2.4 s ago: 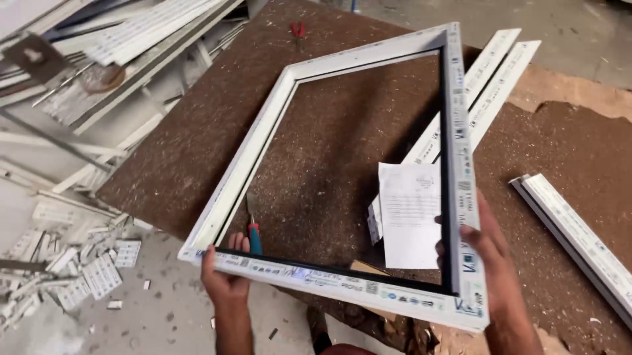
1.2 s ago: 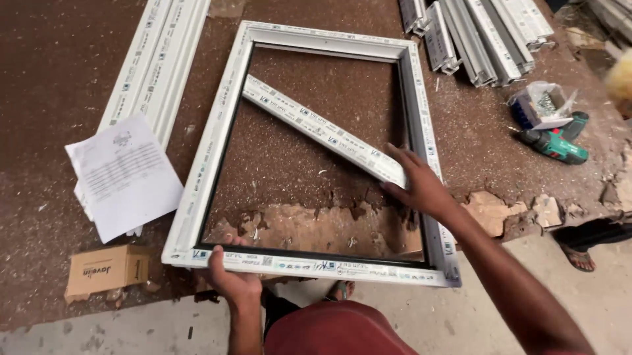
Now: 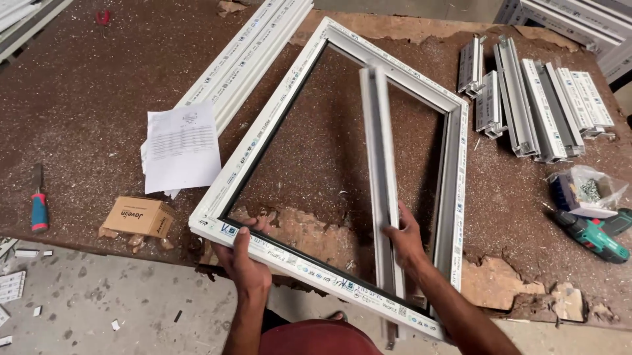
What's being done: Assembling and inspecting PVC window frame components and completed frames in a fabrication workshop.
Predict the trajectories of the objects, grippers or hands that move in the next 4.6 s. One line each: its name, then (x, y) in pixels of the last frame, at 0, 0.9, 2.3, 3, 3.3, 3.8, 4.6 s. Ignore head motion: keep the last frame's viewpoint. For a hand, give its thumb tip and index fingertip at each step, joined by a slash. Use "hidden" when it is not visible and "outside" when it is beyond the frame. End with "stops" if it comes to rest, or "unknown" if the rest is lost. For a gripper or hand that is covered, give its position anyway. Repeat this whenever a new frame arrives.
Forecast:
white PVC window frame: (341, 173) (331, 196) (361, 194) (355, 189) (355, 186) (358, 181) (336, 177)
white PVC mullion bar: (382, 197) (487, 197) (378, 193) (371, 185) (372, 185) (373, 179) (362, 183)
left hand: (244, 230)/(222, 216) (293, 285)/(301, 267) (341, 277)/(339, 271) (347, 300)/(343, 271) (352, 302)/(343, 270) (357, 304)/(347, 272) (337, 306)/(341, 273)
right hand: (381, 231)/(394, 198) (484, 214)/(450, 200) (362, 215)/(380, 192) (355, 212)/(370, 196) (351, 232)/(376, 208) (354, 236)/(376, 209) (348, 238)/(369, 211)

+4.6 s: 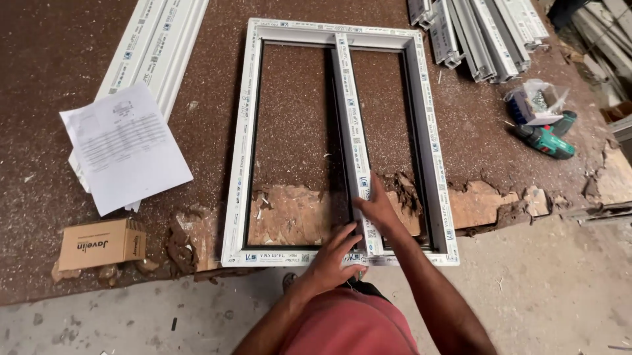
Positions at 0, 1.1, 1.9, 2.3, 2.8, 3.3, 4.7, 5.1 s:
white PVC window frame: (338, 143) (337, 149) (335, 157) (327, 156) (321, 157) (331, 147) (337, 142) (337, 144)
white PVC mullion bar: (355, 143) (340, 144) (341, 144) (355, 143) (379, 162) (372, 161) (376, 157) (377, 158)
left hand: (362, 269)/(358, 237) (336, 262)/(327, 240) (333, 259)/(327, 241) (314, 243)/(314, 232) (312, 239)/(314, 235) (320, 237)/(318, 236) stops
right hand: (354, 202)/(367, 170) (326, 199)/(341, 179) (331, 200)/(343, 179) (355, 194)/(354, 174) (383, 203)/(370, 204) (370, 215)/(357, 220) (376, 196)/(360, 206) (374, 196)/(359, 206)

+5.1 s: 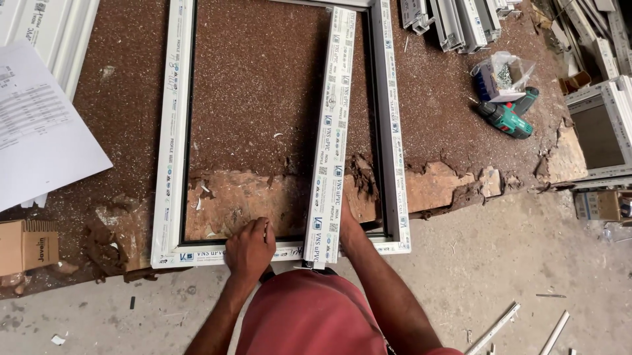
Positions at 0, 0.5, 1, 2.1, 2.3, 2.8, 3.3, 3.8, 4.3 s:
white PVC window frame: (281, 123) (279, 121) (277, 127) (283, 120) (286, 114) (288, 118) (286, 120) (281, 137) (284, 130)
white PVC mullion bar: (331, 136) (313, 136) (301, 136) (293, 120) (293, 115) (292, 114) (289, 120) (288, 136) (288, 130)
left hand: (268, 225)/(265, 222) (265, 224)/(265, 218) (272, 234)/(272, 225) (274, 229)/(271, 217) (286, 238)/(275, 219) (290, 243)/(278, 224) (291, 249)/(280, 230) (288, 249)/(277, 224) (286, 241)/(276, 214)
right hand: (328, 178)/(311, 189) (315, 187)/(323, 172) (294, 202)/(313, 169) (286, 181)/(303, 150) (284, 179)/(300, 148) (279, 179)/(304, 148) (283, 199)/(301, 157) (290, 222)/(301, 181) (304, 243)/(309, 221)

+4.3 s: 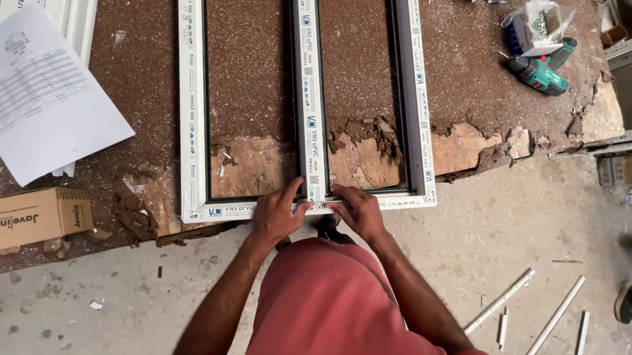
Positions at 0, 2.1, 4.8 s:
white PVC window frame: (306, 91) (319, 85) hidden
white PVC mullion bar: (310, 91) (319, 80) hidden
left hand: (311, 205)/(301, 179) (292, 206)/(279, 181) (335, 333)/(336, 331)
right hand: (330, 207)/(334, 185) (335, 216)/(327, 194) outside

